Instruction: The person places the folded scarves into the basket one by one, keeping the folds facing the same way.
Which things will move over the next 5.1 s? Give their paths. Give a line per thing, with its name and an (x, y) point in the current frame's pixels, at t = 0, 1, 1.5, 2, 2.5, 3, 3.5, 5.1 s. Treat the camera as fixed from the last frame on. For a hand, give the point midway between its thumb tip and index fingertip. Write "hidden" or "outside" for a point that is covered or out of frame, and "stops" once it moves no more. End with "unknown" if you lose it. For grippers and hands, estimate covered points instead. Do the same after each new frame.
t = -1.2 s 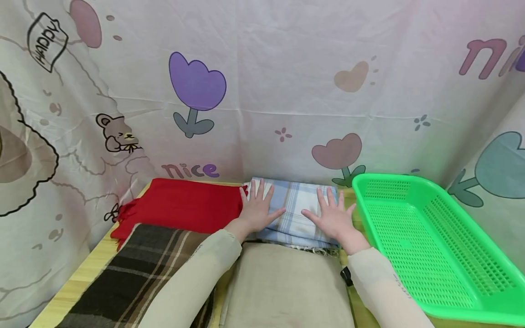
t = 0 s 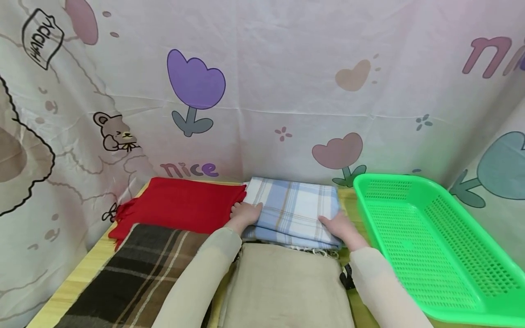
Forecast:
blue and white plaid scarf: (292, 211) (295, 212) (297, 213) (299, 213) (296, 200) (292, 228) (291, 228) (293, 234)
left hand: (246, 206) (250, 206) (256, 199) (260, 199) (259, 180) (251, 226) (248, 222) (250, 221)
right hand: (329, 215) (335, 220) (335, 222) (335, 220) (334, 194) (335, 226) unknown

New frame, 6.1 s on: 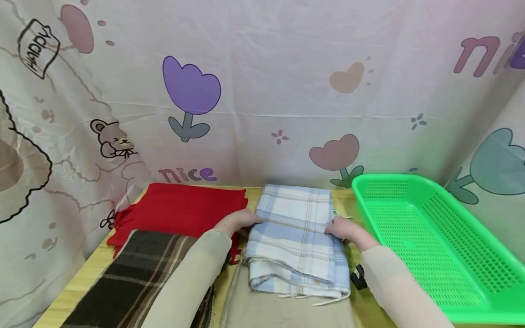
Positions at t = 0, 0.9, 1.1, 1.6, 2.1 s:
blue and white plaid scarf: (297, 239) (295, 238) (295, 237) (298, 225) (314, 215)
left hand: (256, 225) (252, 219) (254, 215) (256, 201) (269, 190)

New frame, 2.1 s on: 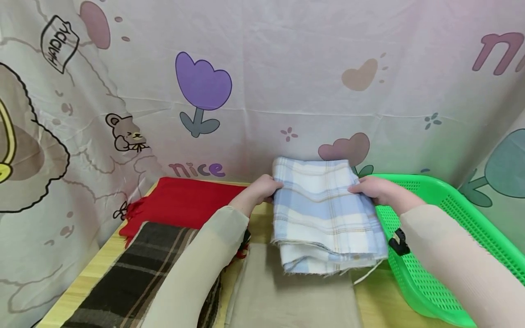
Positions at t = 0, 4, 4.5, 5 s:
blue and white plaid scarf: (322, 213) hidden (407, 237) (407, 237)

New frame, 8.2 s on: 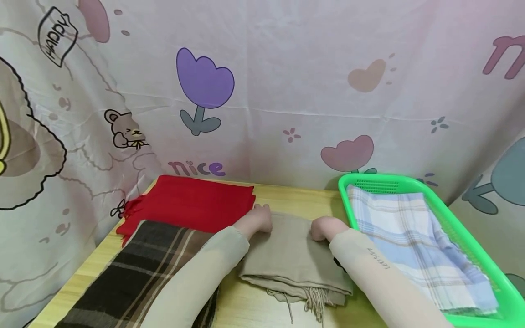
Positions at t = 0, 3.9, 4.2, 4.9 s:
beige scarf: (294, 253) (293, 238) (292, 239) (291, 231)
left hand: (263, 219) (267, 222) (269, 221) (267, 210)
right hand: (317, 239) (310, 216) (306, 215) (305, 212)

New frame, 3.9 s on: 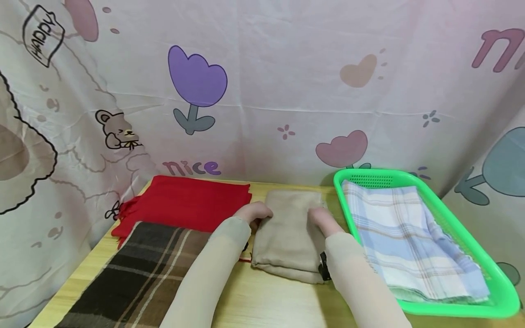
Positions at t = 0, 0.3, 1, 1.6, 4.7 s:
beige scarf: (290, 235) (289, 236) (287, 228) (286, 213) hidden
left hand: (264, 220) (266, 218) (264, 207) (261, 190) unknown
right hand: (306, 212) (302, 212) (301, 209) (302, 191) unknown

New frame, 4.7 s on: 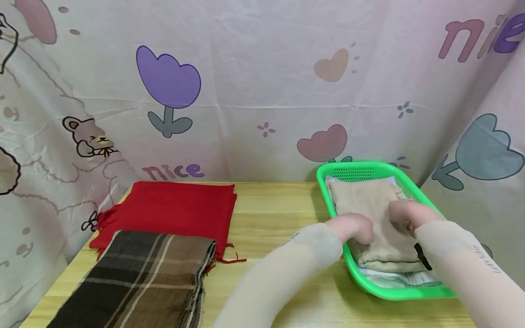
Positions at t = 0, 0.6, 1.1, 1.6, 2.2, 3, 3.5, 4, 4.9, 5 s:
red scarf: (171, 212) (171, 212) (171, 212) (171, 212) (171, 212) (192, 212) (211, 214) (230, 215) (235, 214) (237, 214)
brown plaid scarf: (138, 282) (138, 282) (138, 282) (138, 282) (138, 282) (141, 290) (170, 288) (203, 286) (210, 283) (210, 283)

